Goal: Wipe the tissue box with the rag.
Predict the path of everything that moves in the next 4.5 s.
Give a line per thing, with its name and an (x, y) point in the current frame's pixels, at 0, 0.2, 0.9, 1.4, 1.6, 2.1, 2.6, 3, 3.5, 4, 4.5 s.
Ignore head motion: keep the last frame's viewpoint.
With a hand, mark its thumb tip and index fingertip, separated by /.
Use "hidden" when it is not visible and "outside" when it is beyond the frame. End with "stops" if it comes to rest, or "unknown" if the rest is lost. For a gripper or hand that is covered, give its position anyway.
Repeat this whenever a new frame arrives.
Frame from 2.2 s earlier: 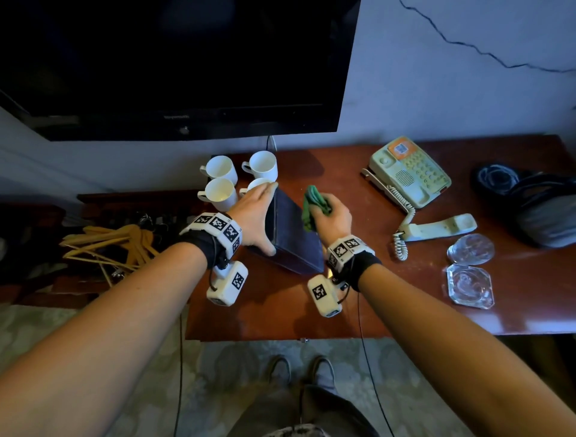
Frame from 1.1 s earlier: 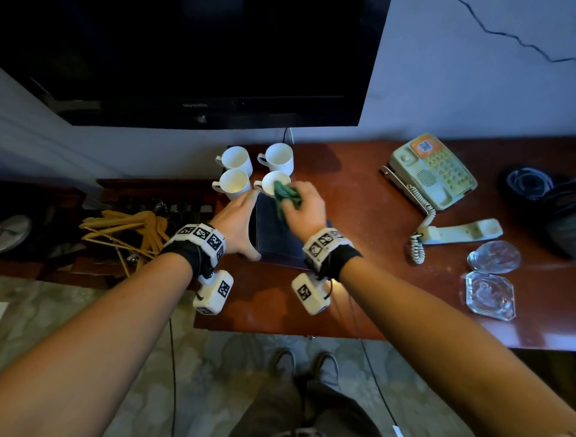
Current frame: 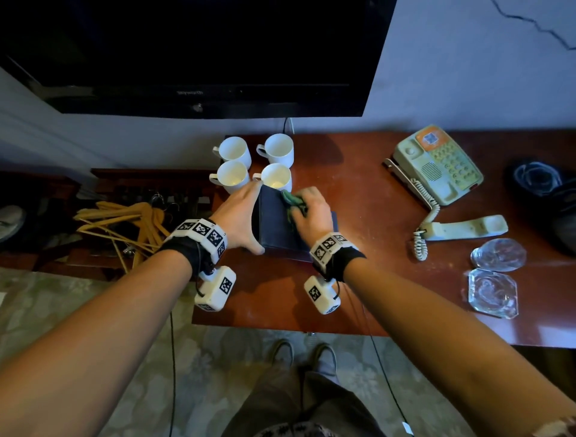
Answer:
dark tissue box: (286, 225) (298, 223) (305, 232) (300, 224) (296, 217) (294, 218) (295, 227) (280, 223) (274, 223) (259, 218) (272, 219)
green rag: (293, 203) (334, 221) (341, 217) (333, 205) (330, 200) (322, 186) (317, 186) (322, 191) (275, 182) (273, 185) (276, 179)
left hand: (267, 255)/(262, 184) (273, 248)/(271, 181) (304, 211)/(272, 194) (305, 187)/(272, 203) (296, 227)/(281, 188) (254, 247)/(307, 176) (271, 260)/(300, 182) (264, 248)/(266, 168) (267, 244)/(253, 166) (253, 246)/(242, 170) (260, 245)/(253, 167)
right hand: (296, 208)/(295, 200) (339, 232)/(335, 224) (351, 219)/(331, 198) (300, 229)/(309, 178) (309, 217)/(308, 176) (320, 201)/(304, 177) (310, 193)/(300, 182) (317, 193)/(319, 178) (278, 186)/(274, 172) (278, 193)/(274, 182) (278, 183)/(275, 175)

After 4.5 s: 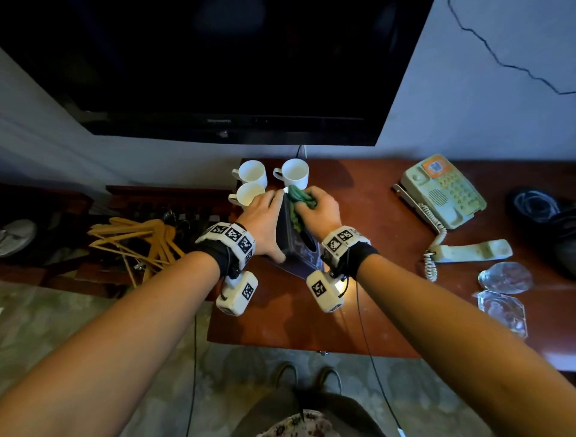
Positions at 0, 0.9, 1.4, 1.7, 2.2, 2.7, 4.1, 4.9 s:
dark tissue box: (296, 239) (293, 240) (292, 240) (288, 243) (276, 258) (273, 246) (280, 243) (281, 240)
green rag: (299, 202) (332, 238) (324, 247) (324, 229) (267, 222) (272, 232) (314, 241) (331, 250)
left hand: (285, 264)/(278, 190) (274, 268)/(268, 197) (274, 269)/(268, 199) (266, 270)/(264, 200) (270, 268)/(259, 198) (268, 267)/(257, 196) (260, 268)/(259, 205) (258, 266)/(254, 203)
right hand: (301, 205)/(298, 197) (334, 236)/(330, 237) (330, 250)/(328, 252) (326, 232)/(322, 225) (269, 223)/(270, 214) (275, 235)/(277, 231) (315, 247)/(316, 243) (332, 258)/(336, 248)

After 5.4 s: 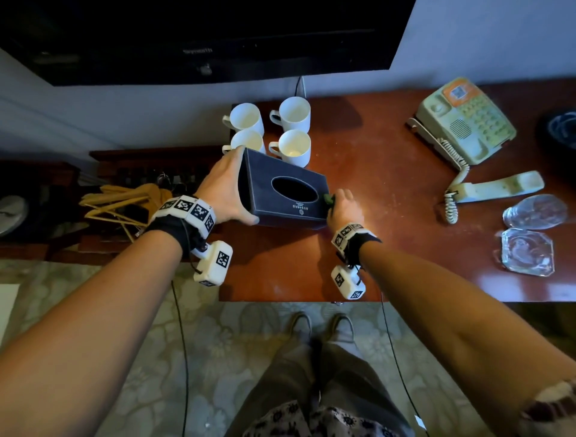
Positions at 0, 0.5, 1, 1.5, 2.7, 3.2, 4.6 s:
dark tissue box: (284, 190) (288, 192) (297, 197) (325, 184) (420, 124) (415, 141) (357, 136)
green rag: (328, 199) (347, 202) (353, 219) (377, 216) (556, 170) outside (413, 139)
left hand: (261, 223)/(246, 151) (274, 206)/(251, 153) (283, 160)/(268, 172) (309, 165)/(297, 171) (409, 119)/(346, 123) (393, 139)/(350, 146) (340, 129)/(314, 131)
right hand: (334, 208)/(334, 201) (349, 205)/(346, 200) (361, 218)/(352, 209) (377, 210)/(373, 208) (541, 126)/(547, 167) (566, 114)/(564, 154) (402, 121)/(412, 128)

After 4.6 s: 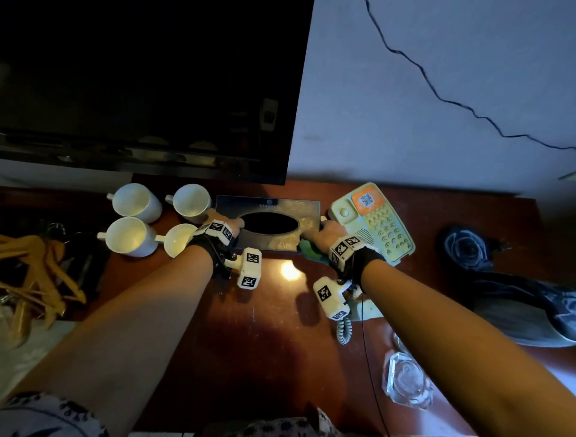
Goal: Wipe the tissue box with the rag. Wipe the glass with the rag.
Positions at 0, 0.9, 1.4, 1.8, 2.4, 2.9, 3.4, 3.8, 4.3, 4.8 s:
dark tissue box: (268, 223) (270, 212) (270, 212) (266, 219) (285, 238) stops
green rag: (312, 250) (315, 248) (329, 245) (372, 259) (447, 335) (467, 365) (456, 354) (458, 346) (522, 347) (543, 293)
clear drinking glass: (401, 342) (401, 342) (401, 342) (401, 342) (401, 342) (401, 342) (416, 341) (421, 342) (473, 340) (467, 313)
left hand: (242, 225)/(217, 218) (257, 228)/(219, 190) (255, 230)/(227, 201) (305, 251)/(300, 232) (394, 342)/(387, 313) (442, 358)/(387, 326) (418, 338)/(408, 338) (423, 339)/(414, 337) (502, 329)/(479, 322) (498, 283)/(483, 296)
right hand: (301, 232)/(315, 236) (306, 239)/(324, 199) (317, 223)/(327, 230) (356, 253)/(358, 251) (443, 336)/(443, 323) (474, 368)/(465, 348) (443, 349)/(445, 339) (438, 341)/(456, 350) (502, 318)/(511, 336) (540, 282)/(523, 267)

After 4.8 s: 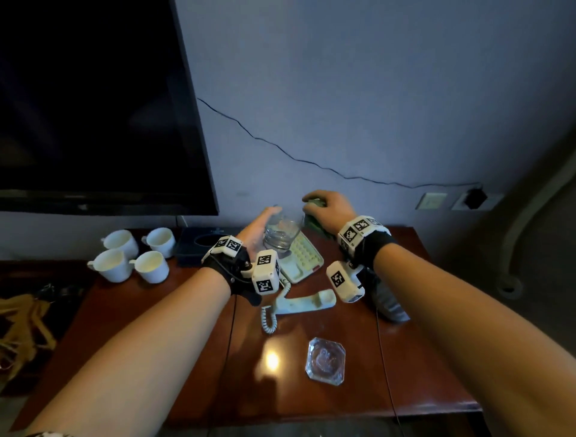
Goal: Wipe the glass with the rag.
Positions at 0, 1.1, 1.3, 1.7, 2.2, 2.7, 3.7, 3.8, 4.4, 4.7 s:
green rag: (314, 216) (224, 170) (215, 159) (210, 150) (199, 164) (192, 152) (208, 150) (206, 148) (183, 135) (163, 139)
clear drinking glass: (282, 232) (187, 191) (192, 185) (194, 177) (197, 176) (196, 180) (181, 166) (180, 163) (167, 163) (163, 165)
left hand: (284, 208)/(291, 225) (182, 168)/(195, 187) (184, 156)/(205, 181) (187, 150)/(207, 171) (183, 151)/(203, 166) (180, 150)/(199, 167) (186, 184)/(177, 140) (185, 197)/(177, 133) (175, 190)/(160, 141) (171, 190)/(156, 139)
right hand: (305, 208)/(303, 206) (232, 143)/(230, 150) (209, 150)/(220, 144) (208, 155)/(206, 140) (197, 175)/(194, 159) (193, 161)/(188, 144) (205, 140)/(198, 144) (206, 139)/(200, 144) (188, 139)/(182, 125) (161, 148)/(162, 136)

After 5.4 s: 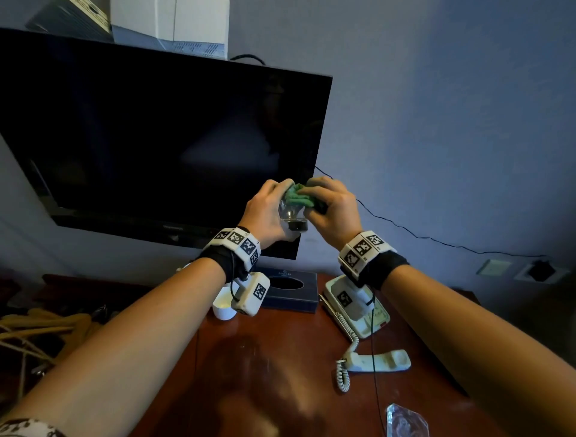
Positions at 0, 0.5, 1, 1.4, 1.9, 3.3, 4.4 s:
green rag: (302, 197) (325, 203) (326, 212) (325, 218) (353, 200) (321, 214) (355, 196)
clear drinking glass: (293, 210) (298, 202) (304, 206) (308, 209) (324, 208) (313, 209) (340, 206)
left hand: (302, 234)/(293, 186) (307, 229)/(295, 185) (316, 233)/(302, 186) (321, 238)/(313, 192) (331, 237)/(321, 187) (323, 236)/(315, 189) (349, 231)/(333, 185)
right hand: (305, 208)/(301, 192) (325, 206)/(320, 193) (321, 215)/(322, 206) (324, 222)/(323, 212) (352, 202)/(351, 186) (322, 221)/(322, 207) (361, 205)/(352, 190)

